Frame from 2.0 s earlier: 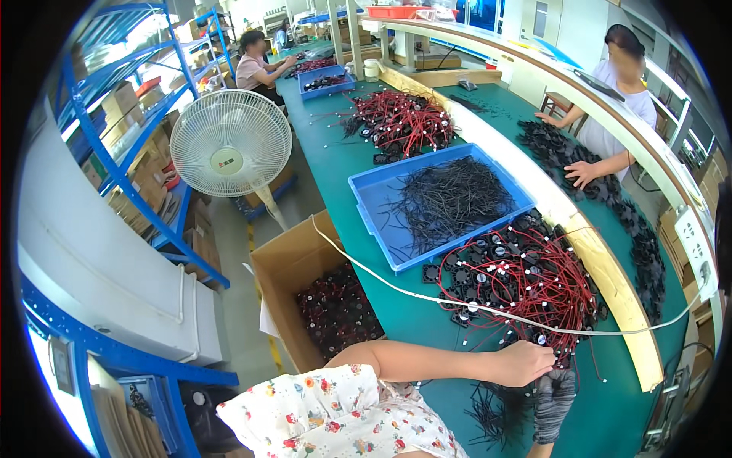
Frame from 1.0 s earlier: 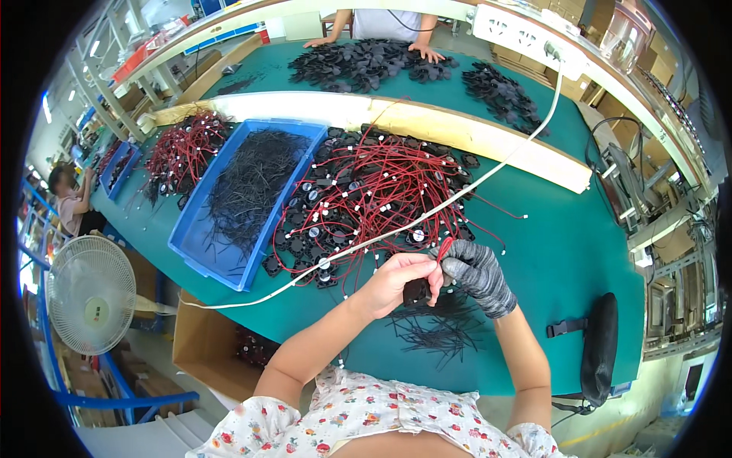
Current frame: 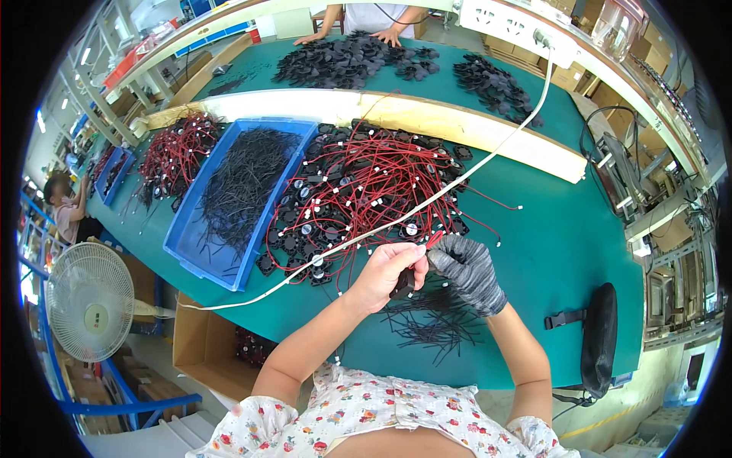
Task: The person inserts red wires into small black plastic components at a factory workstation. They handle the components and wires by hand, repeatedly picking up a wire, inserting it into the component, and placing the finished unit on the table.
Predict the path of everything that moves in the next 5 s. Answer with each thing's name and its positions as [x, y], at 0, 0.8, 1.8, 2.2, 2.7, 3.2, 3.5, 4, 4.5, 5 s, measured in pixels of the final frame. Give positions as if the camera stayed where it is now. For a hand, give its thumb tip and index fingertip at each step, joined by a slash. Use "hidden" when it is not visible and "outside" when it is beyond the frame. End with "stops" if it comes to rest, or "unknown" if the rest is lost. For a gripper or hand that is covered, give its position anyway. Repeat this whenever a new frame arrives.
black plastic component with red wire: [403, 282] [409, 264] [402, 265] [400, 284] [401, 259] [400, 286] [395, 290] [397, 293] [375, 312] hidden
black twist tie: [424, 252] [429, 251] [430, 257] [430, 253] [428, 248] [428, 257] [431, 258] [438, 270] [407, 286] hidden
left hand: [421, 247]/[419, 270] [426, 253]/[427, 253] [425, 260]/[430, 252] [420, 256]/[419, 263] [421, 251]/[422, 247] [423, 253]/[424, 261] [426, 260]/[428, 267] [433, 269]/[437, 278] [396, 296]/[406, 291] [289, 338]/[288, 323]
right hand: [433, 255]/[429, 255] [438, 260]/[439, 250] [442, 255]/[431, 270] [428, 273]/[429, 268] [439, 246]/[428, 267] [435, 266]/[431, 254] [437, 268]/[431, 244] [448, 272]/[444, 263] [433, 277]/[432, 266] [423, 240]/[427, 243]

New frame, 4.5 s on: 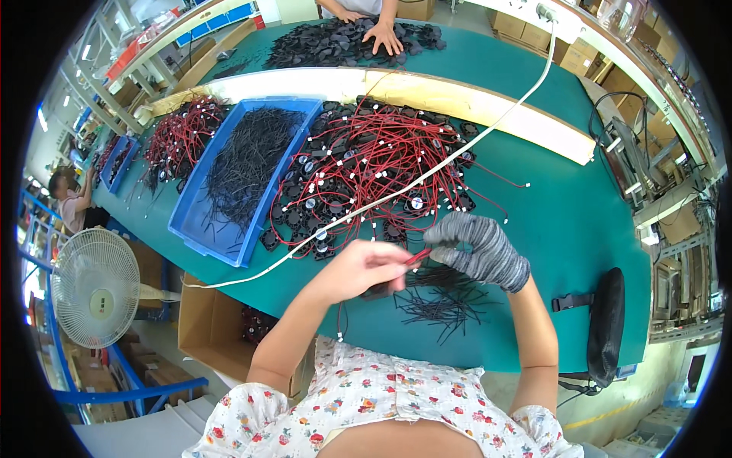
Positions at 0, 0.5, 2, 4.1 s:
black plastic component with red wire: hidden hidden [459, 229] [446, 265]
left hand: [402, 270]/[412, 265] [292, 313]/[290, 297] [450, 239]/[442, 195] [455, 244]/[463, 257]
right hand: [440, 251]/[439, 239] [431, 215]/[435, 218] [502, 227]/[484, 223] [486, 184]/[493, 180]

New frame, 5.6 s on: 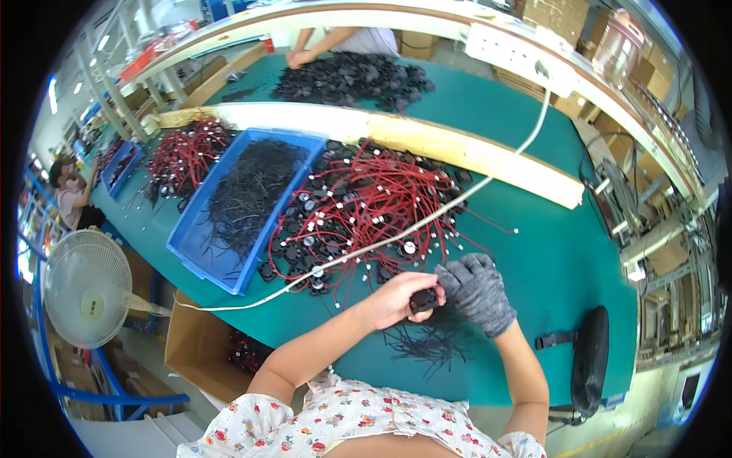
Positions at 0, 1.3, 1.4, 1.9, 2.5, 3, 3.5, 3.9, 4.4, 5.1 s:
black plastic component with red wire: [423, 300] [439, 309] [439, 309] [419, 279] [412, 274] [426, 292] [426, 305] [424, 296] [423, 311] [423, 306]
black twist tie: hidden hidden hidden hidden [434, 292] [437, 286] [441, 279] [445, 273] [440, 284] [427, 275]
left hand: [434, 277]/[440, 297] [450, 304]/[449, 307] [449, 302]/[448, 306] [426, 264]/[427, 272] [423, 262]/[424, 268] [433, 279]/[433, 279] [438, 284]/[441, 298] [434, 276]/[436, 289] [438, 287]/[440, 303] [436, 280]/[439, 296]
right hand: [451, 290]/[441, 271] [454, 281]/[455, 288] [455, 279]/[457, 286] [428, 322]/[430, 310] [439, 313]/[439, 305] [440, 288]/[443, 283] [470, 265]/[469, 256] [458, 280]/[456, 269] [451, 287]/[439, 284] [450, 277]/[439, 280]

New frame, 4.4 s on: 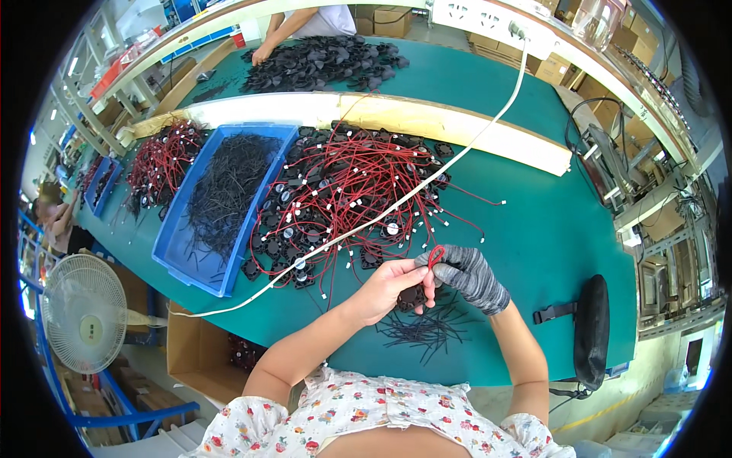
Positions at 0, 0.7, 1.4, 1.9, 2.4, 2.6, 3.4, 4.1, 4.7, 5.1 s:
black plastic component with red wire: [411, 295] [410, 290] [408, 295] [409, 281] [406, 275] [410, 276] [406, 284] [403, 286] [409, 277] [398, 286]
black twist tie: [426, 266] [411, 257] [425, 261] [422, 255] [425, 263] [429, 261] hidden hidden [423, 259] [422, 257]
left hand: [424, 269]/[428, 285] [421, 262]/[426, 278] [421, 263]/[424, 282] [415, 254]/[421, 268] [424, 264]/[426, 266] [425, 263]/[428, 261] [429, 279]/[430, 273] [417, 264]/[416, 269] [420, 258]/[419, 262] [417, 256]/[418, 261]
right hand: [438, 268]/[425, 265] [435, 258]/[425, 261] [430, 261]/[425, 271] [432, 267]/[431, 262] [427, 276]/[430, 267] [431, 274]/[434, 266] [445, 275]/[427, 292] [421, 279]/[423, 275] [424, 270]/[425, 268] [427, 265]/[427, 241]

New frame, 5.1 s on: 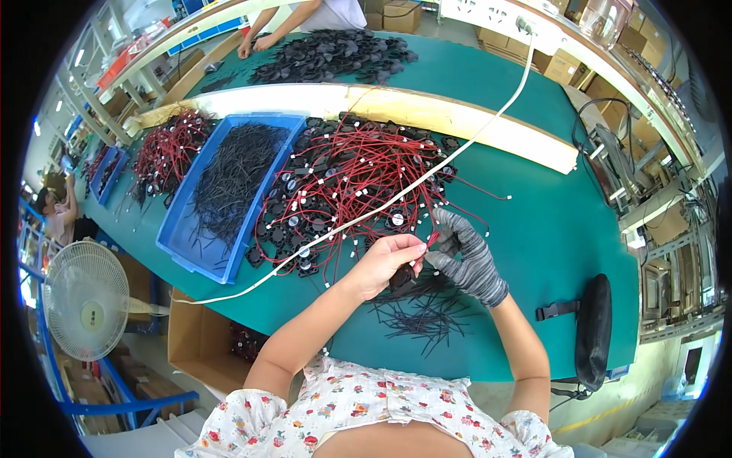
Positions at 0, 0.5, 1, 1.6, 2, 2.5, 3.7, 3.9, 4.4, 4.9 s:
black plastic component with red wire: [401, 277] [399, 284] [282, 336] hidden hidden hidden hidden hidden hidden hidden
black plastic component with red wire: [376, 245] [376, 245] [376, 245] [376, 245] [380, 239] [419, 261] [419, 260] [421, 266] [418, 273] [415, 281]
black twist tie: [427, 248] [434, 266] [309, 322] hidden hidden hidden hidden hidden hidden hidden
left hand: [422, 247]/[423, 253] [429, 259]/[432, 266] [304, 332]/[305, 329] [327, 308]/[327, 298] [360, 270]/[357, 263] [439, 278]/[431, 222] [430, 258]/[438, 247] [421, 255]/[436, 249] [423, 253]/[434, 255] [428, 261]/[433, 271]
right hand: [431, 257]/[432, 232] [440, 261]/[439, 259] [428, 258]/[427, 246] [393, 275]/[386, 259] [388, 253]/[389, 253] [441, 220]/[438, 227] [487, 217]/[476, 197] [469, 225]/[450, 206] [464, 228]/[446, 211] [480, 207]/[479, 192]

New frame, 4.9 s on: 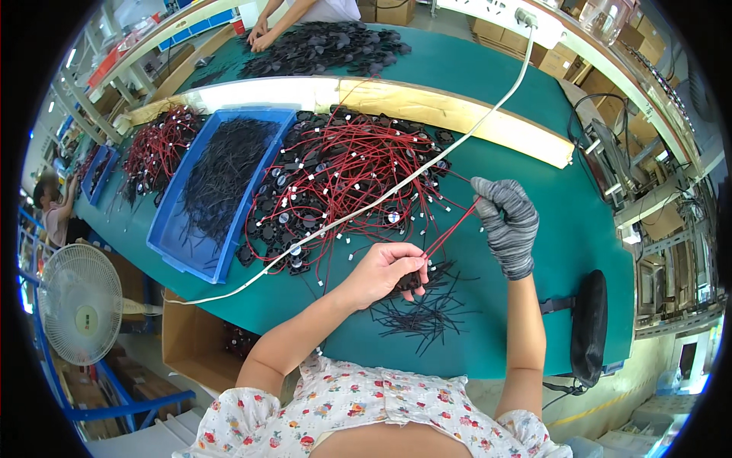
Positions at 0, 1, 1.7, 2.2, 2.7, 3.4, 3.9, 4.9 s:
black plastic component with red wire: [408, 278] [410, 271] [402, 281] [403, 281] [402, 282] [412, 279] [394, 254] [397, 258]
left hand: [422, 258]/[427, 268] [417, 248]/[426, 259] [412, 256]/[413, 270] [412, 252]/[415, 270] [414, 248]/[413, 272] [421, 266]/[421, 277] [398, 232]/[401, 248] [407, 247]/[406, 261]
right hand: [476, 202]/[475, 187] [425, 229]/[412, 229] [435, 250]/[414, 230] [437, 251]/[420, 234] [434, 252]/[419, 235] [427, 241]/[429, 251] [428, 290]/[426, 282] [443, 238]/[440, 238]

